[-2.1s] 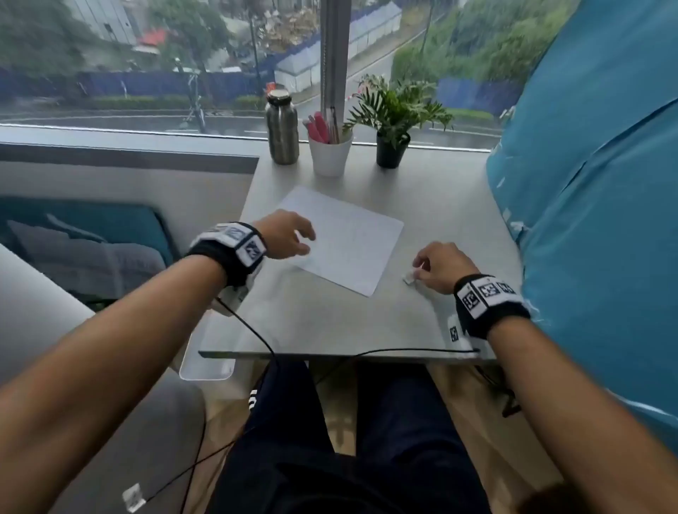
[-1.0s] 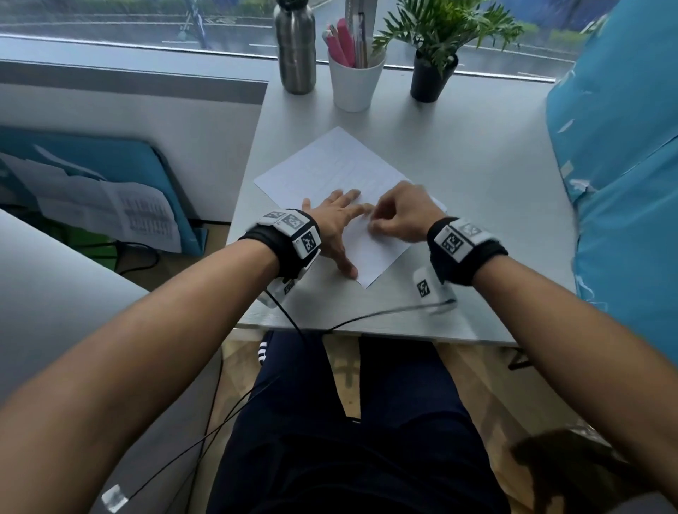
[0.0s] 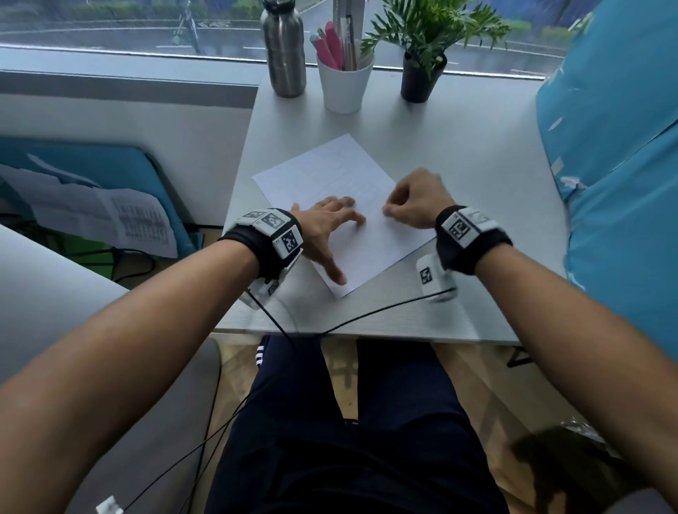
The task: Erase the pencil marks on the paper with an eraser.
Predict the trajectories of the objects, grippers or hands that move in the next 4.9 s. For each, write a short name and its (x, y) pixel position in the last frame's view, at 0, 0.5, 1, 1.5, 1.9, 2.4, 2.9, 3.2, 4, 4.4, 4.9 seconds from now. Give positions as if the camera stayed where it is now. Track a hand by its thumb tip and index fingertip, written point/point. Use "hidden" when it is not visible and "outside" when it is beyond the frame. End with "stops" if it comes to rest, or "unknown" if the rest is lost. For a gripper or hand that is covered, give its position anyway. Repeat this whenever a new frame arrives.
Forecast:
small white eraser: (386, 212) (383, 215) (393, 210) (404, 206) (401, 205) (397, 205) (359, 241) (350, 248) (372, 215) (375, 206) (339, 250)
left hand: (340, 284)/(362, 221) (350, 284)/(375, 209) (348, 285)/(372, 207) (348, 284)/(378, 201) (347, 284)/(384, 201) (347, 286)/(382, 201) (356, 286)/(380, 196) (358, 281)/(365, 194) (352, 288)/(364, 196) stops
right hand: (385, 210)/(387, 211) (385, 214)/(388, 217) (369, 232)/(376, 237) (405, 201)/(407, 204) (392, 213)/(396, 216) (399, 202)/(402, 206) (363, 245)/(370, 246) (355, 251)/(361, 250) (374, 216)/(380, 217) (377, 208)/(383, 208) (350, 256)/(358, 259)

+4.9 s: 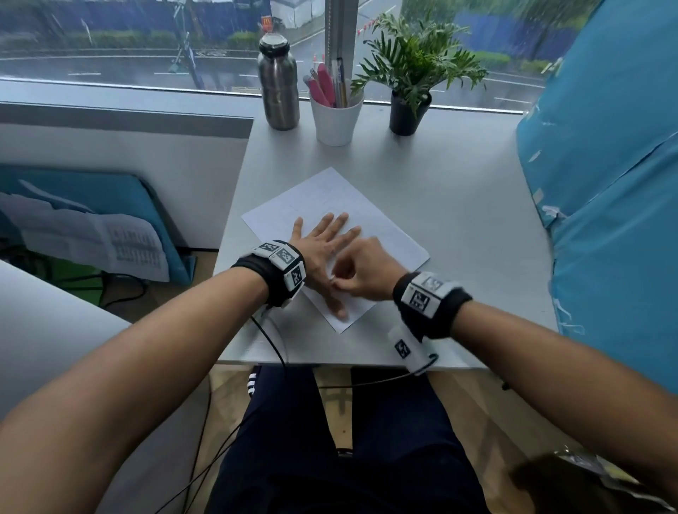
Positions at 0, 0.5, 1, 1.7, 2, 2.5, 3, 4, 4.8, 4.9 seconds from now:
small white eraser: (332, 279) (367, 234) (375, 237) (334, 273) (341, 264) (345, 255) (364, 235) (354, 236) (361, 234) (362, 234)
left hand: (346, 318)/(356, 224) (346, 318)/(358, 226) (348, 307)/(335, 222) (349, 311)/(343, 226) (350, 312)/(344, 225) (348, 312)/(344, 227) (350, 313)/(344, 228) (348, 314)/(344, 229) (349, 314)/(341, 228) (348, 305)/(337, 226)
right hand: (342, 285)/(350, 288) (368, 236)/(374, 239) (375, 241)/(378, 240) (337, 275)/(343, 277) (343, 264)/(348, 264) (347, 257)/(352, 258) (364, 236)/(369, 237) (355, 239)/(360, 240) (361, 234)/(366, 236) (362, 236)/(366, 236)

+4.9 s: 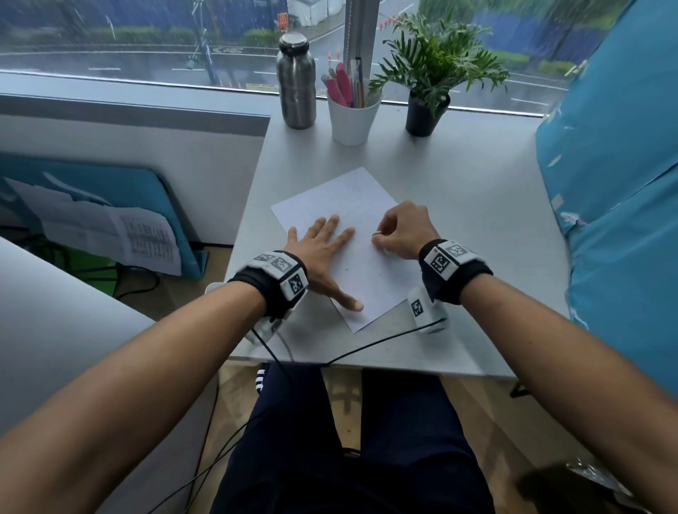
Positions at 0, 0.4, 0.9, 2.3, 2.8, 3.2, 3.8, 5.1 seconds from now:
small white eraser: (376, 235) (367, 234) (332, 271) (345, 258) (359, 257) (377, 246) (332, 269) (368, 222)
left hand: (360, 306)/(351, 227) (340, 305)/(346, 218) stops
right hand: (376, 238)/(380, 238) (367, 236)/(368, 237) (336, 273)/(341, 273) (348, 261)/(350, 258) (362, 259)/(365, 256) (379, 247)/(381, 245) (338, 267)/(340, 269) (369, 223)/(372, 224)

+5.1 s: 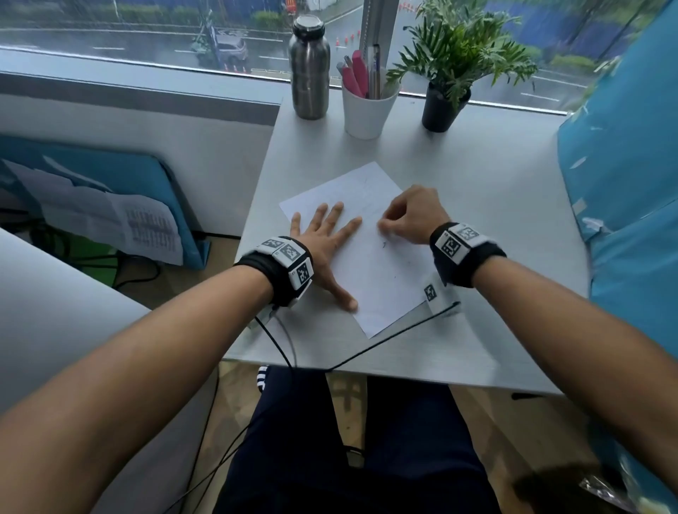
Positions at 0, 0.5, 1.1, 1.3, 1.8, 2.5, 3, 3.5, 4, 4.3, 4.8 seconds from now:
white sheet of paper: (373, 245) (373, 245) (369, 241) (367, 232) (355, 246) stops
small white eraser: (381, 223) (354, 259) (391, 254) (399, 237) (403, 241) (399, 256) (376, 281) (405, 246) (369, 281) (375, 269) hidden
left hand: (352, 311)/(357, 217) (355, 310)/(363, 217) (365, 306)/(357, 222) (356, 283)/(347, 237) (348, 291)/(375, 238) (339, 314)/(388, 237) (341, 315)/(389, 236) (342, 315)/(388, 237) (342, 314)/(387, 235) (342, 314)/(383, 229) (343, 314)/(382, 229)
right hand: (382, 224)/(386, 225) (358, 260)/(364, 259) (391, 257)/(393, 256) (401, 240)/(401, 242) (402, 242)/(404, 241) (401, 257)/(403, 259) (381, 284)/(385, 285) (406, 248)/(408, 247) (374, 285)/(380, 283) (379, 271)/(385, 270) (373, 275)/(379, 275)

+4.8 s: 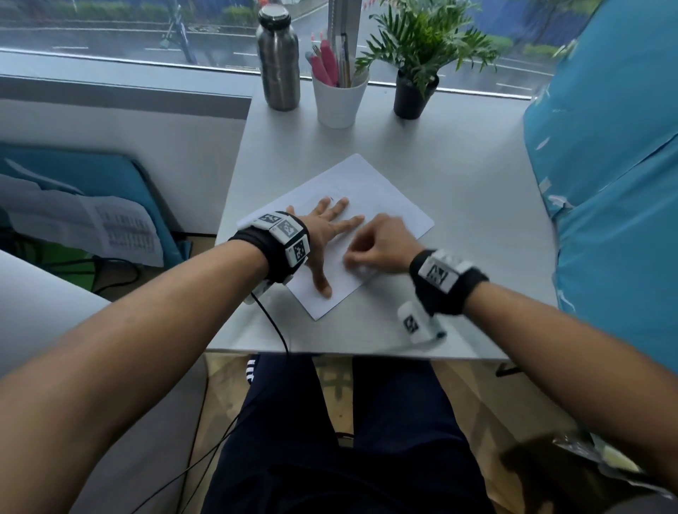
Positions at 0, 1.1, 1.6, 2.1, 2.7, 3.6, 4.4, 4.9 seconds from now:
small white eraser: hidden (326, 284) (348, 251) (367, 221) (331, 270) hidden (326, 257) (364, 213)
left hand: (324, 299)/(358, 215) (320, 303)/(356, 214) (320, 303)/(352, 211) (320, 303)/(349, 209) (322, 302)/(350, 208) (323, 303)/(350, 208) (322, 302)/(350, 207) (321, 304)/(329, 216)
right hand: (351, 259)/(357, 259) (333, 289)/(340, 288) (348, 256)/(355, 255) (367, 223)/(373, 225) (338, 274)/(344, 275) (340, 250)/(347, 251) (330, 260)/(338, 260) (365, 215)/(369, 214)

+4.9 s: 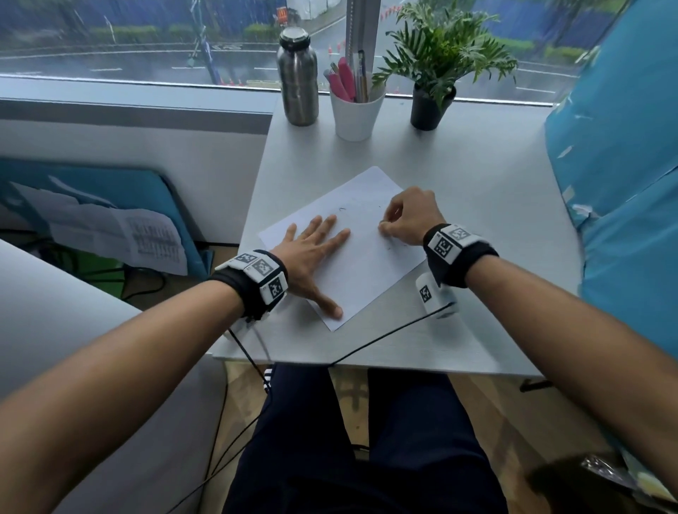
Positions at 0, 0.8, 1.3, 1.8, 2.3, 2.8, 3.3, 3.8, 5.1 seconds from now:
small white eraser: (381, 225) (325, 290) (329, 290) (341, 280) (366, 259) (354, 281) (349, 293) (387, 251) (401, 243)
left hand: (339, 315)/(347, 228) (339, 324)/(350, 228) (339, 325)/(353, 230) (337, 330)/(354, 230) (342, 329)/(362, 234) (341, 332)/(362, 234) (341, 335)/(362, 234) (339, 334)/(363, 236) (374, 280)/(384, 235)
right hand: (382, 227)/(386, 226) (330, 291)/(336, 296) (334, 293)/(341, 297) (344, 284)/(348, 284) (367, 261)/(372, 259) (355, 286)/(358, 283) (352, 295)/(356, 292) (387, 254)/(392, 252) (400, 243)/(404, 243)

